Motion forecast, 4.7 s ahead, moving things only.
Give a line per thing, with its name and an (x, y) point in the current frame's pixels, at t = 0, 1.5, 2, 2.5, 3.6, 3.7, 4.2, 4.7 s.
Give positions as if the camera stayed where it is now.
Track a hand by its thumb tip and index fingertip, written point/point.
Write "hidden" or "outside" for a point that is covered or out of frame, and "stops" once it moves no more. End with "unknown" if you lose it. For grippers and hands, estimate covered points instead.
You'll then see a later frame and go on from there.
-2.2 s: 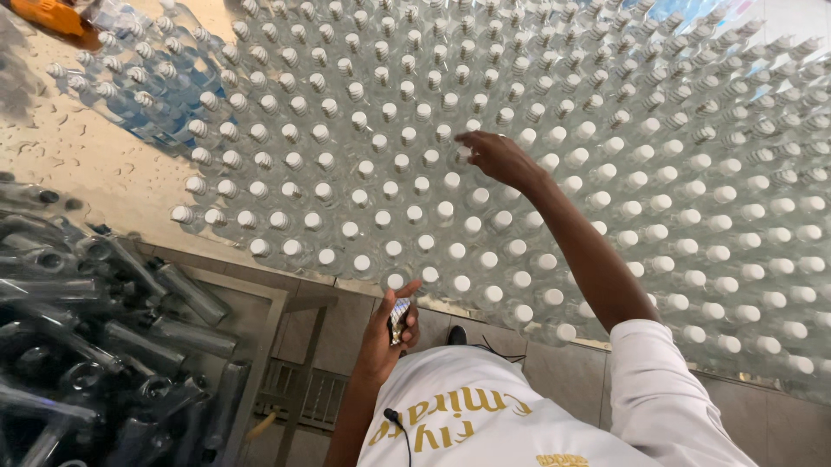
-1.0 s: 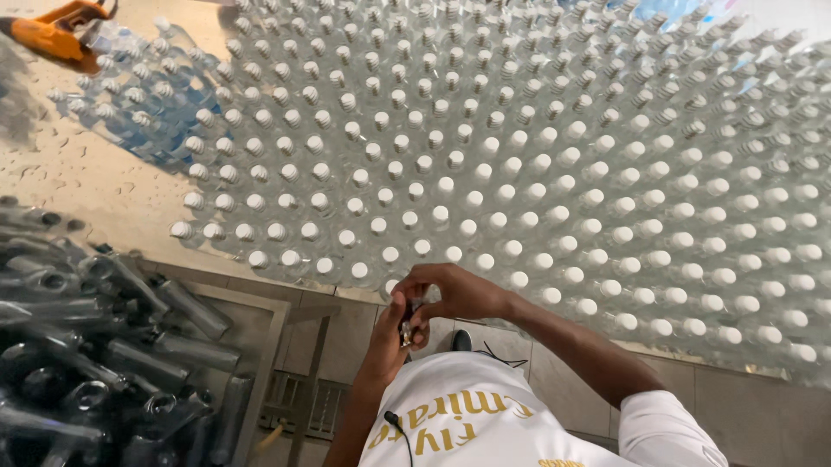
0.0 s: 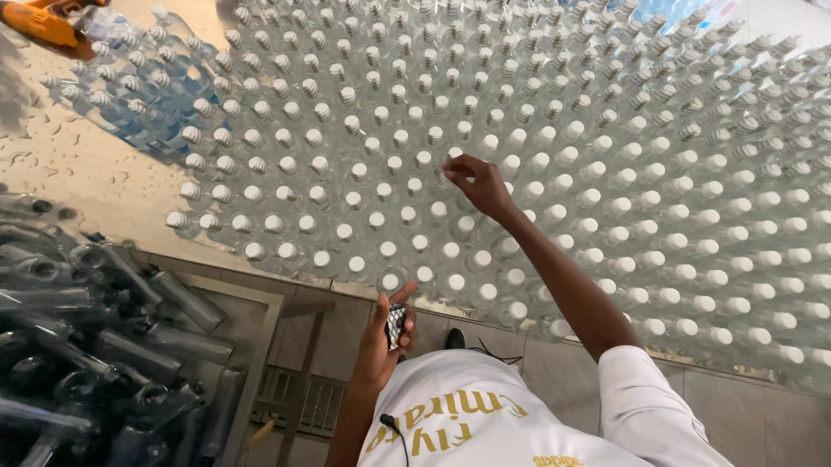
stack of striped plastic cap seals: (395, 326) (413, 323) (406, 321) (402, 322) (396, 327) (396, 325) (413, 329) (416, 322)
left hand: (383, 298)/(416, 283) (403, 283)/(428, 309) (392, 284)/(418, 309) (383, 291)/(420, 284) (377, 296)/(414, 289) (377, 296)/(414, 288) (401, 295)/(440, 296) (402, 290)/(432, 286)
right hand: (447, 174)/(445, 168) (418, 308)/(416, 298) (412, 305)/(408, 292) (437, 195)/(433, 185) (438, 222)/(434, 204) (441, 222)/(433, 201) (417, 328)/(415, 309) (442, 257)/(435, 247)

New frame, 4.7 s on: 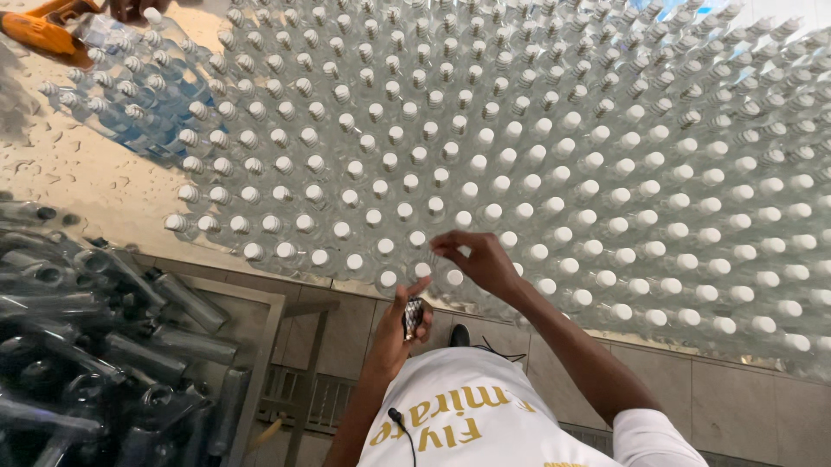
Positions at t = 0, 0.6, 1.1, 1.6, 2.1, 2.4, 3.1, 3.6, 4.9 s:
stack of striped plastic cap seals: (413, 318) (410, 320) (406, 322) (412, 319) (426, 327) (417, 320) (434, 326) (434, 324) (434, 306)
clear striped cap seal: (434, 249) (445, 245) stops
left hand: (398, 287)/(429, 282) (395, 289)/(427, 285) (391, 290)/(424, 286) (397, 286)/(427, 282) (420, 290)/(449, 316) (407, 289)/(432, 288) (432, 294)/(445, 284) (437, 296)/(444, 281) (438, 280)/(457, 270)
right hand: (438, 253)/(430, 243) (453, 250)/(448, 243) (446, 255)/(442, 237) (443, 270)/(438, 245) (435, 313)/(428, 298) (455, 269)/(447, 258) (468, 280)/(464, 277) (456, 287)/(452, 269) (535, 253)/(533, 229)

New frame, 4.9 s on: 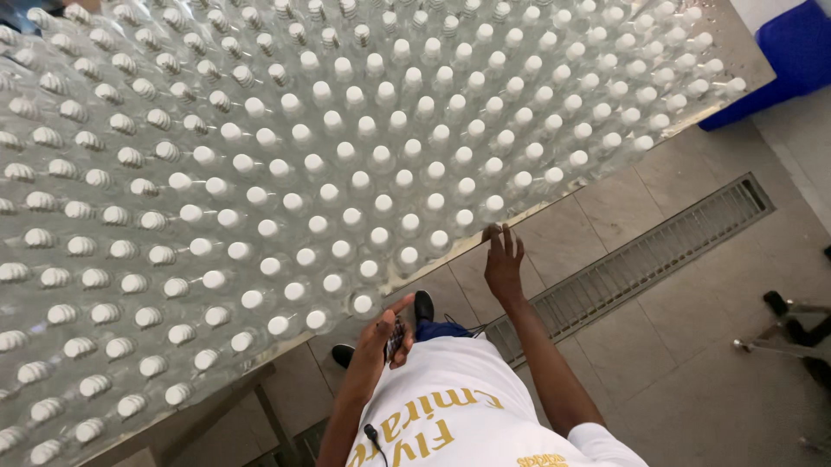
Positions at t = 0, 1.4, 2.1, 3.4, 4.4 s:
stack of striped plastic cap seals: (393, 340) (410, 339) (382, 336) (437, 328) (445, 319)
clear striped cap seal: hidden (412, 302) (410, 146) (417, 149) (416, 150)
left hand: (390, 315)/(412, 295) (398, 309)/(435, 300) (364, 310)/(395, 291) (418, 304)/(444, 284) (424, 293)/(455, 275)
right hand: (496, 250)/(489, 227) (417, 308)/(406, 291) (411, 143)/(404, 136) (416, 156)/(419, 151) (445, 314)/(434, 297)

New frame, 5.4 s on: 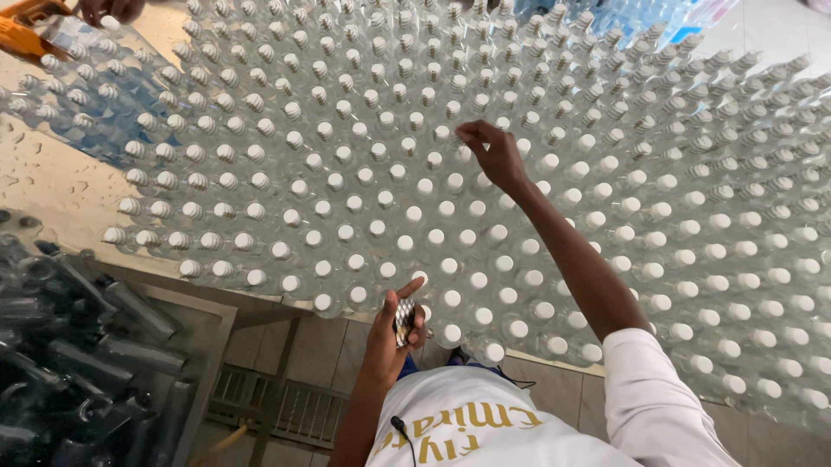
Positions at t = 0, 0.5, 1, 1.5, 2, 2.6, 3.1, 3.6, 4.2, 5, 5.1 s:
stack of striped plastic cap seals: (404, 322) (398, 322) (398, 325) (396, 322) (397, 324) (393, 324) (395, 321) (412, 328) (394, 326) (387, 327) (387, 327)
clear striped cap seal: (461, 143) (459, 141) (460, 145) (461, 145) (459, 147) (458, 151) (448, 148) (431, 144) stops
left hand: (387, 292)/(420, 281) (385, 295)/(419, 281) (384, 297)/(417, 284) (382, 297)/(415, 283) (381, 295)/(414, 287) (378, 298)/(410, 289) (377, 293)/(407, 282) (398, 292)/(432, 289) (373, 297)/(406, 286) stops
right hand: (461, 134)/(455, 128) (460, 136)/(459, 129) (468, 142)/(463, 142) (470, 142)/(466, 143) (468, 155)/(458, 137) (472, 163)/(453, 145) (437, 196)/(436, 178) (411, 310)/(403, 293) (412, 177)/(407, 168) (423, 195)/(417, 184) (424, 198)/(417, 183)

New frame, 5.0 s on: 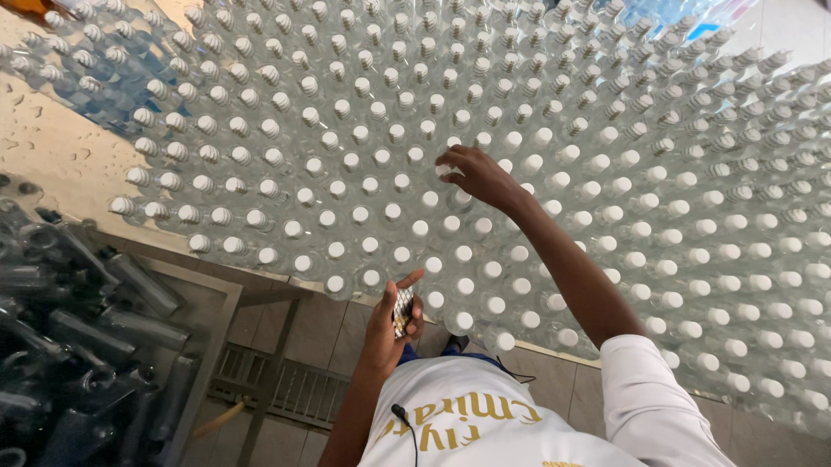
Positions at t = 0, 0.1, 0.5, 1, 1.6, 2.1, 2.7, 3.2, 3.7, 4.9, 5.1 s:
stack of striped plastic cap seals: (403, 311) (402, 311) (401, 310) (418, 317) (399, 304) (383, 307) (378, 300) (383, 299) (451, 309) (402, 310) (401, 307)
clear striped cap seal: hidden hidden hidden hidden (427, 199) (423, 193) (430, 199) (437, 184) (443, 169) stops
left hand: (388, 282)/(421, 273) (387, 284)/(418, 274) (384, 282)/(416, 273) (406, 283)/(430, 299) (383, 274)/(416, 267) (370, 280)/(405, 268) (368, 275)/(405, 265) (373, 272)/(407, 263) (450, 278)/(471, 298) (394, 284)/(422, 268) (392, 282)/(419, 266)
right hand: (443, 179)/(437, 167) (443, 182)/(436, 166) (444, 192)/(432, 167) (418, 303)/(409, 284) (432, 201)/(426, 188) (429, 196)/(418, 186) (436, 211)/(422, 192) (427, 222)/(417, 194) (458, 289)/(447, 273) (506, 128)/(505, 119) (513, 132)/(511, 122)

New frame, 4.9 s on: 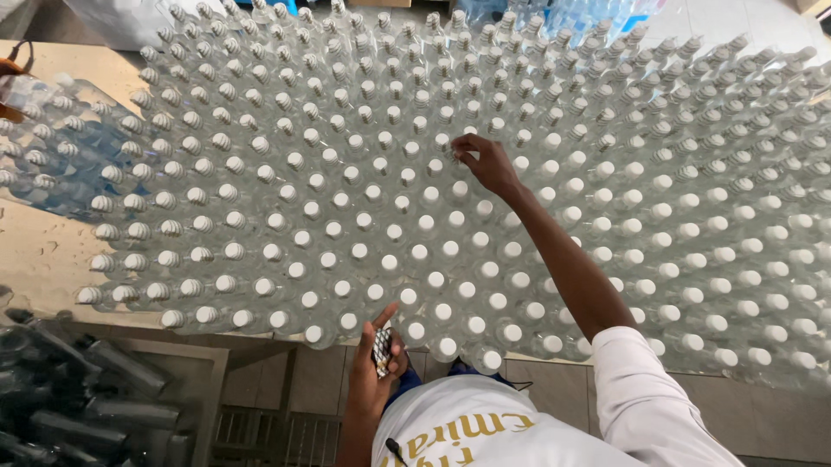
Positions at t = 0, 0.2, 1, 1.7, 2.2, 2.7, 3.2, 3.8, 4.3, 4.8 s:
stack of striped plastic cap seals: (382, 349) (380, 347) (383, 343) (385, 344) (393, 342) (409, 349) (404, 346) (380, 348) stops
clear striped cap seal: (457, 152) (464, 154) (468, 154) (464, 159) (450, 163) (434, 167) stops
clear striped cap seal: hidden hidden hidden hidden hidden hidden (406, 318) (424, 190) (431, 192) (432, 196)
left hand: (368, 326)/(396, 303) (366, 324)/(393, 302) (370, 319)/(399, 298) (373, 320)/(401, 300) (382, 317)/(412, 297) (398, 316)/(421, 334) (391, 312)/(423, 309) (366, 323)/(396, 299) stops
right hand: (455, 153)/(452, 145) (462, 155)/(458, 147) (475, 154)/(456, 142) (476, 162)/(458, 152) (457, 186)/(459, 149) (412, 328)/(403, 322) (410, 316)/(397, 309) (423, 188)/(419, 185) (435, 194)/(424, 185) (436, 211)/(420, 188)

